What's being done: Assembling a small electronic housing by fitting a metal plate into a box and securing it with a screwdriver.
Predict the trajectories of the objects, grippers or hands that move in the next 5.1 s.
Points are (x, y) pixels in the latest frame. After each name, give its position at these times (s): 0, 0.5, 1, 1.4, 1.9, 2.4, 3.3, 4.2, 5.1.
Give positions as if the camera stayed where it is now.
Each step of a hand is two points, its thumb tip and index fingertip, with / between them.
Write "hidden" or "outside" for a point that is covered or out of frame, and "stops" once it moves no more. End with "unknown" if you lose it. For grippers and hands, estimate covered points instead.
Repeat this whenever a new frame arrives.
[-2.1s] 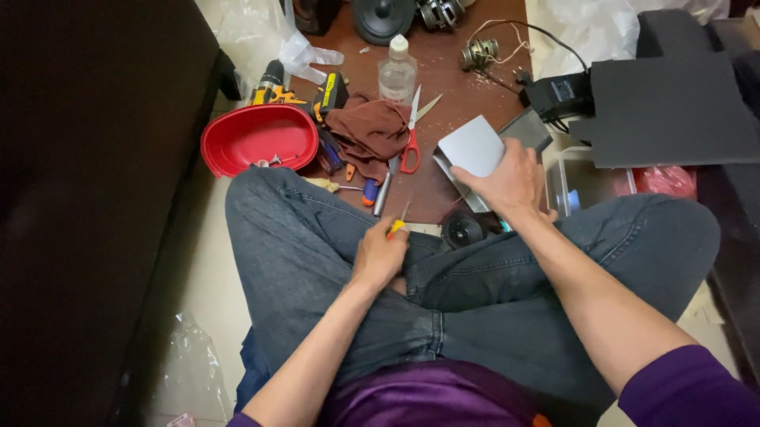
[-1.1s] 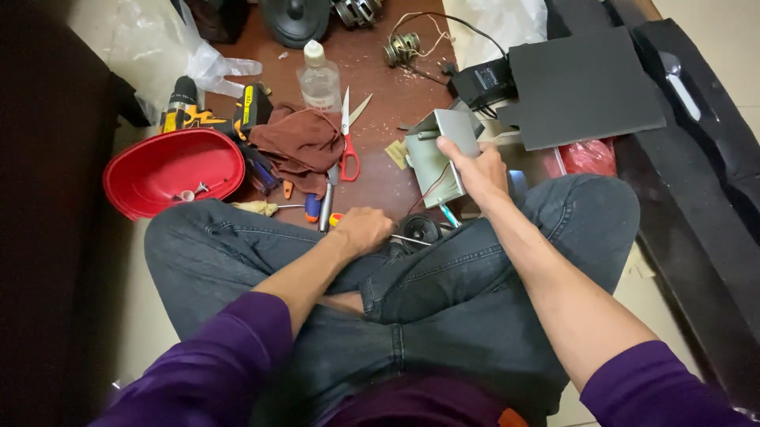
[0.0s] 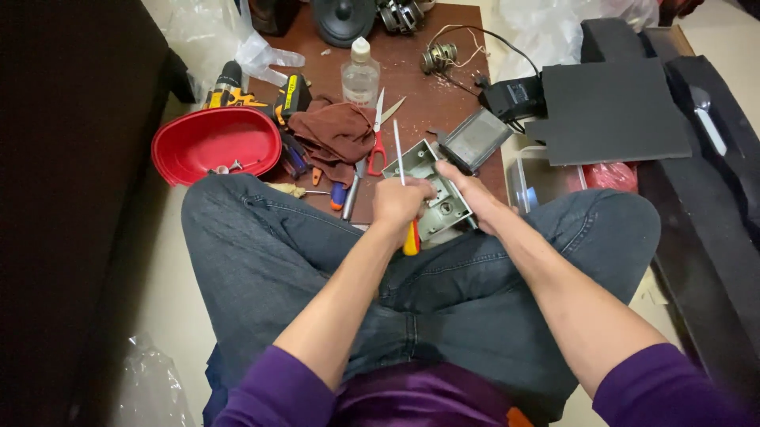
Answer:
grey open housing box: (432, 193) (429, 195) (426, 195) (426, 195) (427, 196) (429, 197) (426, 203) stops
yellow and red screwdriver: (407, 211) (420, 217) (417, 219) (415, 217) (413, 215) (414, 214) (378, 247) (395, 243) (396, 242)
left hand: (431, 193)/(430, 188) (423, 194)/(424, 202) (419, 197)/(422, 205) (421, 199)/(420, 204) (420, 203)/(417, 204) (422, 206)/(414, 202) (393, 252)/(385, 234) (399, 247)/(399, 234) (400, 249)/(398, 234)
right hand: (431, 162)/(444, 186) (430, 171)/(443, 194) (426, 176)/(439, 198) (425, 178)/(440, 201) (427, 176)/(444, 201) (428, 181)/(444, 203) (423, 180)/(435, 196) (422, 185)/(431, 192) (420, 184)/(430, 191)

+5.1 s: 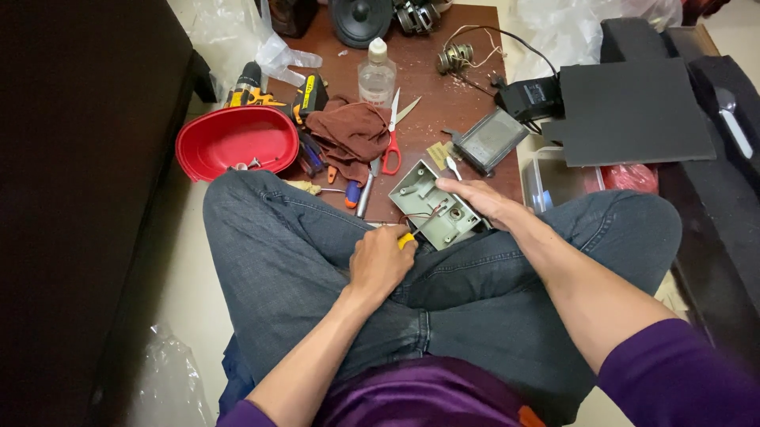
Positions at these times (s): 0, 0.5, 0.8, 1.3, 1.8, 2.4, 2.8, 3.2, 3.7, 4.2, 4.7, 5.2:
yellow and red screwdriver: (406, 240) (407, 236) (407, 236) (408, 236) (410, 237) (409, 238) (408, 238) (408, 238) (415, 245) (419, 233) stops
left hand: (410, 246)/(408, 232) (407, 246)/(414, 241) (408, 245)/(415, 242) (408, 249)/(421, 232) (413, 245)/(419, 238) (408, 253)/(420, 240) (407, 252)/(418, 242) (409, 251)/(420, 241) (413, 235)/(413, 243) (414, 243)/(415, 234) (424, 245)/(419, 242) (412, 224)/(417, 244)

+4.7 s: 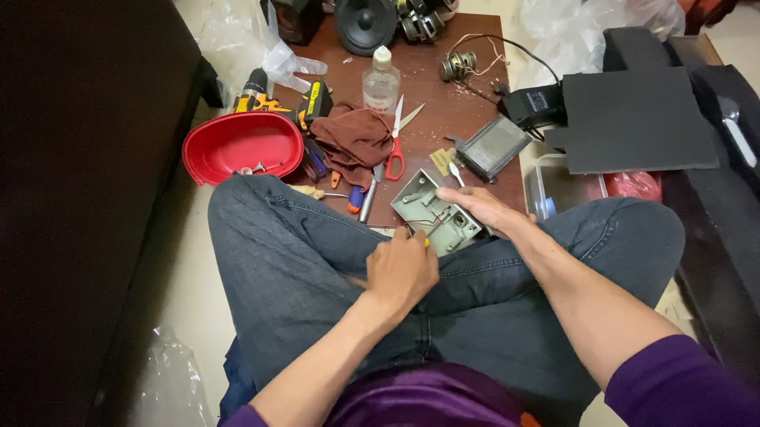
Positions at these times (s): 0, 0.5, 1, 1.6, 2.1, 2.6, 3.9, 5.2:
yellow and red screwdriver: (425, 242) (420, 243) (413, 253) (418, 239) (422, 240) (419, 239) (420, 250) (412, 246)
left hand: (426, 251)/(421, 248) (413, 230)/(419, 250) (411, 269)/(404, 263) (410, 251)/(402, 237) (420, 245)/(416, 240) (420, 256)/(425, 246) (418, 237)/(422, 248) (409, 236)/(416, 245)

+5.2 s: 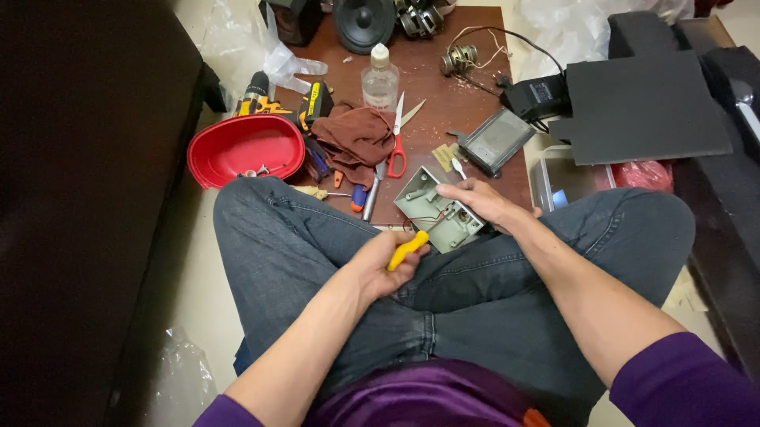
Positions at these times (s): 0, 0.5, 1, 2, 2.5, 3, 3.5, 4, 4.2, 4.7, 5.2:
yellow and red screwdriver: (416, 243) (414, 242) (422, 232) (411, 244) (425, 232) (423, 242) (419, 235) (426, 229) (424, 230) (413, 226) (413, 219)
left hand: (411, 233)/(420, 242) (409, 223)/(416, 234) (432, 236)/(426, 228) (409, 234)/(404, 239) (442, 236)/(431, 234) (428, 238)/(429, 246) (421, 217)/(418, 228) (434, 233)/(434, 237) (432, 227)/(428, 239) (425, 232)/(419, 221) (424, 214)/(416, 223)

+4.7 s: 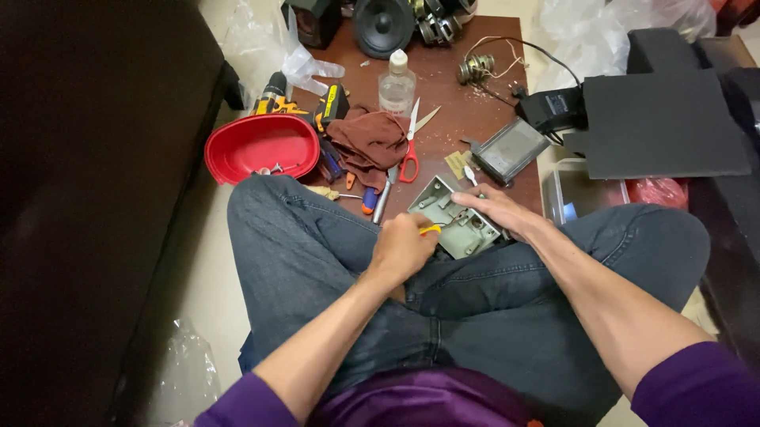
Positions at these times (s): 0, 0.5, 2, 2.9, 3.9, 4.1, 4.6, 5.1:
grey open housing box: (454, 217) (454, 218) (478, 174) (481, 181) (457, 208) stops
yellow and red screwdriver: (430, 229) (432, 221) (380, 203) (449, 191) stops
small round black speaker driver: hidden hidden (449, 235) (449, 235) (423, 196) (441, 193) (445, 195) (464, 200)
left hand: (436, 235)/(430, 225) (437, 218)/(428, 226) (378, 219)/(374, 195) (458, 256)/(436, 234) (439, 178)/(425, 185) (455, 171)/(439, 179) (461, 183)/(438, 183) (467, 217)/(454, 183)
right hand: (448, 199)/(461, 200) (452, 197)/(463, 198) (493, 165)/(497, 160) (490, 170)/(498, 168) (470, 197)/(478, 181) (457, 221)/(466, 201) (463, 205)/(468, 197) (480, 188)/(479, 178)

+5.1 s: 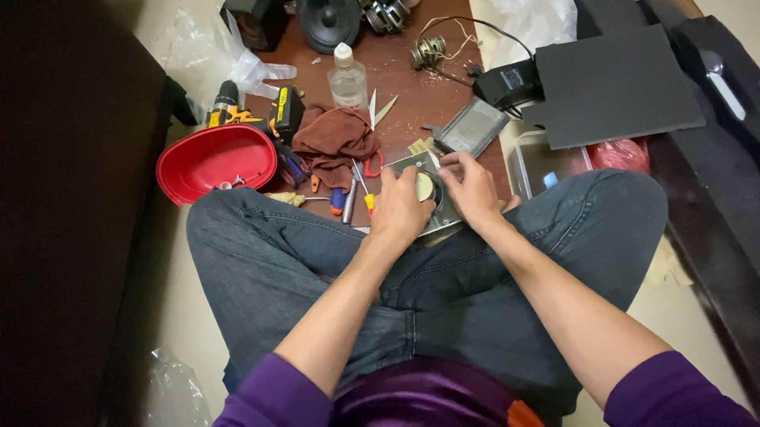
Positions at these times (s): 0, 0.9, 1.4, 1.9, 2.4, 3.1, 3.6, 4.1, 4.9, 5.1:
grey open housing box: (425, 195) (424, 193) (418, 188) (421, 189) (406, 191) (425, 189) (427, 187) (417, 193) (420, 195) (423, 195)
small round black speaker driver: (423, 189) (424, 191) (420, 193) (425, 199) (409, 191) (429, 187) (431, 187) (424, 192) (437, 184) (436, 172)
left hand: (430, 205)/(414, 173) (432, 204)/(406, 183) (402, 199)/(423, 179) (412, 198)/(427, 189) (402, 209)/(398, 178) (427, 202)/(415, 185) (424, 200)/(419, 184) (390, 207)/(385, 206) (383, 211)/(387, 217) (387, 209)/(379, 205)
right hand: (442, 174)/(440, 164) (439, 183)/(438, 176) (439, 180)/(439, 192) (444, 182)/(450, 190) (436, 209)/(442, 199) (455, 181)/(450, 159) (428, 204)/(437, 172) (419, 207)/(427, 177) (427, 203)/(434, 170) (452, 170)/(449, 166)

